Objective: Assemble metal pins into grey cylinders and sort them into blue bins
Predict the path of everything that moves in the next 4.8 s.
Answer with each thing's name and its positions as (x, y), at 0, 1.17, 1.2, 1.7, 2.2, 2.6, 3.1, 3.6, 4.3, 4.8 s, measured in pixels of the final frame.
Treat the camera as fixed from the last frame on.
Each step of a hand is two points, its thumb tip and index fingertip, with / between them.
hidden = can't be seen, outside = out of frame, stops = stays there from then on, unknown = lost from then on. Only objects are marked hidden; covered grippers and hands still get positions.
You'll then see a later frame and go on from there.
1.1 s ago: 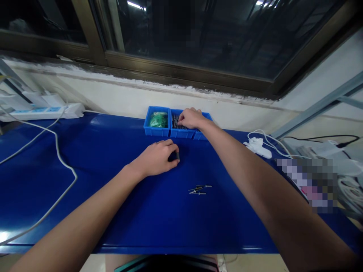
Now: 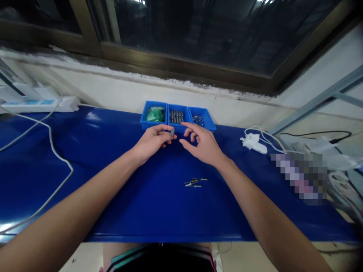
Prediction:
grey cylinder: (172, 133) (180, 116) (180, 116) hidden hidden hidden hidden hidden hidden hidden
metal pin: (191, 182) (191, 182) (191, 182) (191, 182) (191, 182) (191, 182) (177, 163) (174, 151) (189, 135) (203, 128)
metal pin: (193, 186) (193, 186) (193, 186) (193, 186) (193, 186) (193, 186) (176, 165) (172, 156) stops
left hand: (173, 136)/(174, 130) (173, 133)/(177, 133) (173, 133)/(177, 133) (175, 135)/(178, 135) (175, 136)/(178, 135) (175, 136)/(177, 135) (170, 133)/(171, 132) (173, 143)/(176, 137) (184, 149)/(179, 142) (182, 150)/(179, 143)
right hand: (181, 140)/(179, 124) (179, 117)/(179, 115) (179, 117)/(178, 114) (178, 118)/(179, 119) (176, 113)/(177, 116) (195, 156)/(186, 154) (186, 164)/(177, 166) (180, 150)/(171, 151) (191, 139)/(181, 130) (205, 123)/(200, 116)

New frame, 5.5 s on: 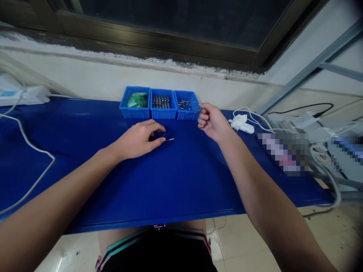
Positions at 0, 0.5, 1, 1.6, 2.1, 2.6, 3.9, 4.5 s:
metal pin: (168, 140) (168, 140) (166, 140) (168, 139) (169, 139) (174, 134) (164, 123) (162, 123)
left hand: (166, 139)/(165, 132) (165, 139)/(165, 133) (161, 139)/(164, 139) (158, 139)/(162, 140) (157, 139)/(163, 140) (160, 139)/(164, 139) (158, 124)/(160, 119) (158, 125)/(160, 117)
right hand: (197, 105)/(206, 113) (196, 102)/(195, 106) (175, 141)/(169, 139) (172, 139)/(170, 140) (178, 141)/(172, 138) (177, 129)/(180, 127) (165, 117)/(172, 129) (164, 119)/(170, 125)

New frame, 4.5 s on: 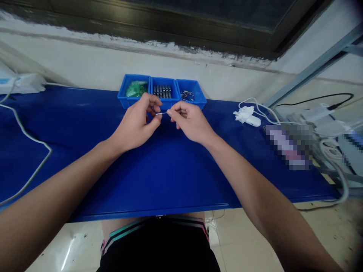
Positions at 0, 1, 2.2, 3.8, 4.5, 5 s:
blue plastic bin: (134, 90) (134, 90) (134, 90) (136, 93) (119, 114) (137, 119)
blue plastic bin: (191, 94) (191, 94) (191, 94) hidden (210, 117) (194, 120)
metal pin: (162, 113) (190, 101) hidden hidden hidden hidden
green plastic bags of parts: (136, 89) (136, 89) (136, 89) (137, 91) (120, 112) (136, 117)
batch of metal pins: (188, 95) (188, 95) (188, 95) hidden (206, 121) (190, 125)
left hand: (159, 115)/(161, 107) (158, 125)/(165, 116) (170, 118)/(168, 102) (138, 106)/(128, 99) (119, 128)/(107, 125) (136, 138)/(133, 131)
right hand: (164, 109)/(172, 116) (192, 91)/(191, 103) (197, 86)/(199, 102) unknown

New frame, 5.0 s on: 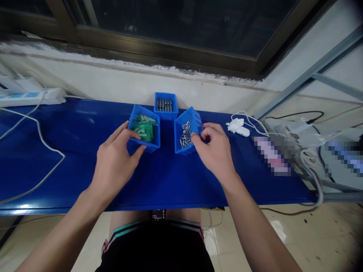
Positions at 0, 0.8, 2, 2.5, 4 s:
blue plastic bin: (143, 128) (156, 130) (159, 130) (156, 130) (150, 129)
blue plastic bin: (188, 131) (184, 131) (181, 130) (181, 131) (186, 132)
green plastic bags of parts: (143, 128) (171, 134) (169, 143) (168, 142) (154, 140)
batch of metal pins: (186, 134) (175, 136) hidden hidden hidden
left hand: (142, 144)/(140, 138) (159, 154)/(149, 120) (162, 153)/(156, 131) (160, 155)/(154, 132) (153, 155)/(151, 131)
right hand: (192, 134)/(203, 144) (173, 149)/(191, 123) (173, 150)/(189, 126) (175, 150)/(188, 127) (180, 151)/(193, 127)

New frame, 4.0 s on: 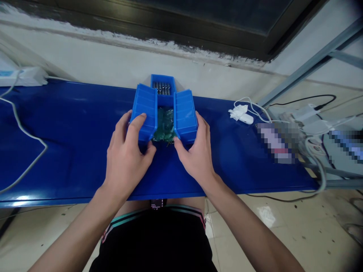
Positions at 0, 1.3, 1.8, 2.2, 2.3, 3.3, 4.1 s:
blue plastic bin: (145, 112) (93, 94) (126, 86) (133, 87) stops
blue plastic bin: (163, 90) (163, 90) (163, 90) (163, 90) (163, 90) (165, 74) (214, 117)
blue plastic bin: (185, 116) (212, 106) (195, 94) (188, 91) (189, 90) hidden (185, 89)
batch of grey cylinders: (162, 88) (162, 88) (162, 88) (162, 88) (162, 88) (164, 74) (213, 115)
left hand: (149, 143)/(145, 115) (106, 128)/(85, 94) (128, 89)/(111, 83) unknown
right hand: (179, 138)/(194, 110) (206, 120)/(222, 104) (200, 91)/(210, 96) (191, 96)/(196, 99) (189, 96)/(198, 90) (172, 88)/(168, 90) (237, 140)/(217, 136)

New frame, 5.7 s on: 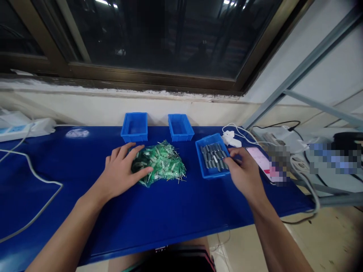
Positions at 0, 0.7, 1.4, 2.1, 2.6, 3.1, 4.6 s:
blue plastic bin: (205, 157) (204, 154) (202, 149) (208, 138) (171, 119) (159, 120) (158, 126)
batch of grey cylinders: (203, 158) (199, 156) (185, 160) (189, 162) stops
left hand: (151, 166)/(144, 146) (164, 175)/(156, 153) (179, 187)/(171, 165) (189, 188)/(190, 186) (167, 142)/(163, 138) (154, 131)/(153, 127) (156, 138)/(149, 125)

